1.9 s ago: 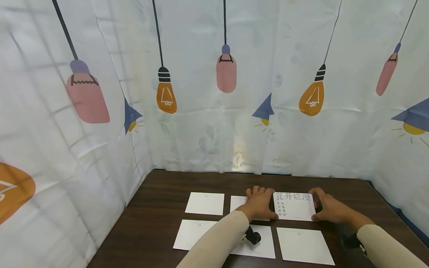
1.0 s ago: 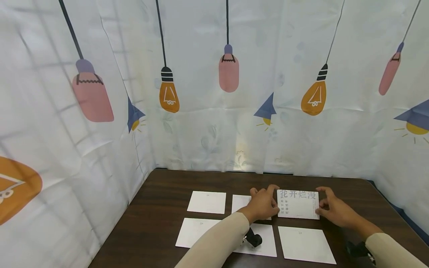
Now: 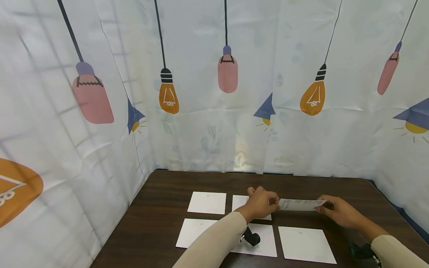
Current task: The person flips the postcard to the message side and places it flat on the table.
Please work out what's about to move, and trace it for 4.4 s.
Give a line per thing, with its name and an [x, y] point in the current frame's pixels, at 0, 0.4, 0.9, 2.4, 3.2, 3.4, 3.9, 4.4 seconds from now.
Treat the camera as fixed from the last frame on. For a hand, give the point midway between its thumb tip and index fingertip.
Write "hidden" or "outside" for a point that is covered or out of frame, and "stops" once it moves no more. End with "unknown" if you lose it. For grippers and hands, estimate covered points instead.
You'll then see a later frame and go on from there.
white postcard with Chinese characters on one side: [300, 205] [301, 205] [302, 207] [298, 210] stops
left hand: [273, 208] [274, 208] [273, 207] [277, 211] [276, 211] [276, 210] [267, 204] [249, 195]

